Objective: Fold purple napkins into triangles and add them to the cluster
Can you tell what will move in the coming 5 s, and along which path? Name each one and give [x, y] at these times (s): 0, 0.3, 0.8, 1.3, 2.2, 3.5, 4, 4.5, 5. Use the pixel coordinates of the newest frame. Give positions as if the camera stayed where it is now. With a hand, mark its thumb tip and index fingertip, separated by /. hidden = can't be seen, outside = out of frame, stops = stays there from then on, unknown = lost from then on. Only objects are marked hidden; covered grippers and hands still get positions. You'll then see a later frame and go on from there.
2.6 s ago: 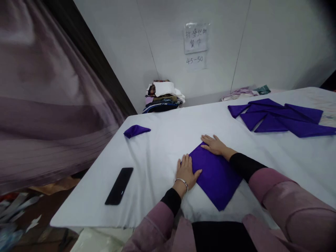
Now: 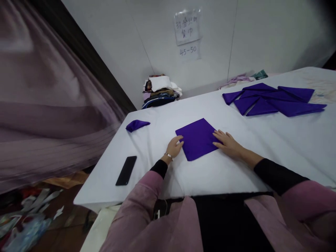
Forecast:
left hand: [182, 142]/[184, 137] [182, 158]/[187, 155] [188, 162]/[189, 160] [188, 161]/[189, 160] [189, 158]/[189, 160] [187, 155]/[188, 156] [192, 158]/[192, 160] [190, 158]/[189, 161] [191, 161]/[190, 150]
right hand: [214, 142]/[211, 134] [207, 158]/[201, 155] [195, 158]/[194, 160] [194, 161]/[192, 159] [192, 160]/[191, 159] [193, 152]/[193, 156] [194, 153]/[194, 156] [193, 159]/[190, 159] [196, 158]/[192, 160]

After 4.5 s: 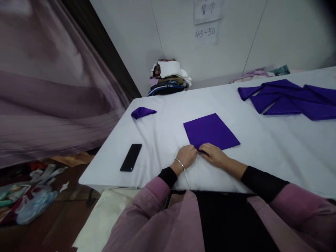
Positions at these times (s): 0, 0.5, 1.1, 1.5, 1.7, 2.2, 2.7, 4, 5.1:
purple cloth napkin: [210, 132] [211, 132] [213, 141] [210, 137] [210, 135] stops
left hand: [197, 152]/[196, 154] [199, 155]/[199, 144] [209, 164]/[209, 161] [200, 147]/[198, 136] [195, 140]/[193, 131] [195, 136]/[193, 130] [192, 136]/[193, 131] [183, 144]/[184, 142] [184, 141]/[184, 144]
right hand: [201, 154]/[198, 152] [204, 153]/[200, 154] [218, 158]/[215, 159] [213, 130]/[212, 131] [212, 125]/[210, 125] [212, 125]/[211, 122] stops

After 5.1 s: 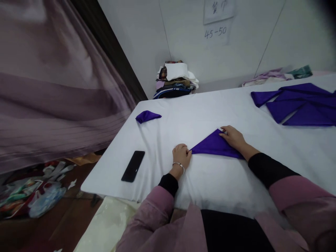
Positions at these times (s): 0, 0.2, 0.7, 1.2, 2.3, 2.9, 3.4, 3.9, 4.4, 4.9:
left hand: [190, 151]/[190, 154] [189, 151]/[189, 152] [218, 157]/[214, 144] [225, 153]/[219, 140] [223, 152]/[219, 137] unknown
right hand: [220, 133]/[220, 129] [220, 133]/[220, 129] [218, 132]/[220, 130] [218, 132]/[220, 131] [216, 144]/[215, 132] [262, 158]/[261, 155] [260, 155]/[260, 158] [263, 156]/[262, 157] [263, 157]/[256, 157] [256, 154]/[260, 158]

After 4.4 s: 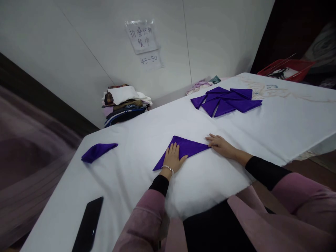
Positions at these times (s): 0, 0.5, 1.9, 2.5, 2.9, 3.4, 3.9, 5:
purple cloth napkin: [181, 148] [181, 149] [181, 150] [181, 150] [181, 150] [181, 151] [188, 152] [187, 151]
right hand: [212, 147]/[209, 149] [207, 147]/[211, 149] [192, 159]/[187, 144] [178, 158]/[173, 145] [177, 155]/[174, 145] [178, 156]/[174, 144] [188, 155]/[179, 143] unknown

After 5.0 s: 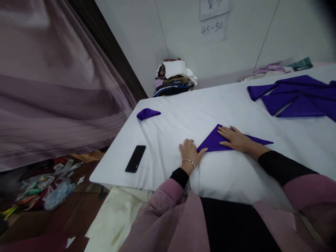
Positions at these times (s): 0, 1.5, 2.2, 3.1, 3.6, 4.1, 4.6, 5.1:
left hand: [206, 148]/[198, 154] [196, 158]/[204, 154] [208, 148]/[200, 147] [234, 143]/[223, 128] [235, 144]/[223, 130] [234, 140]/[222, 130] [235, 140]/[232, 130] unknown

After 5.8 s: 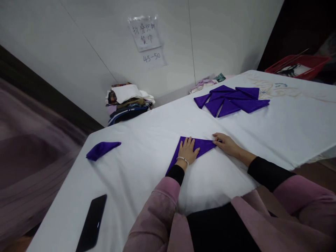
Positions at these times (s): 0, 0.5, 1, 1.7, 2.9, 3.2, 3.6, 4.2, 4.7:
right hand: [214, 142]/[216, 144] [216, 141]/[219, 144] [218, 141]/[219, 143] [221, 142]/[218, 142] [205, 154]/[202, 140] [218, 151]/[213, 139] [208, 150]/[204, 136] [190, 151]/[186, 138] [190, 154]/[186, 141]

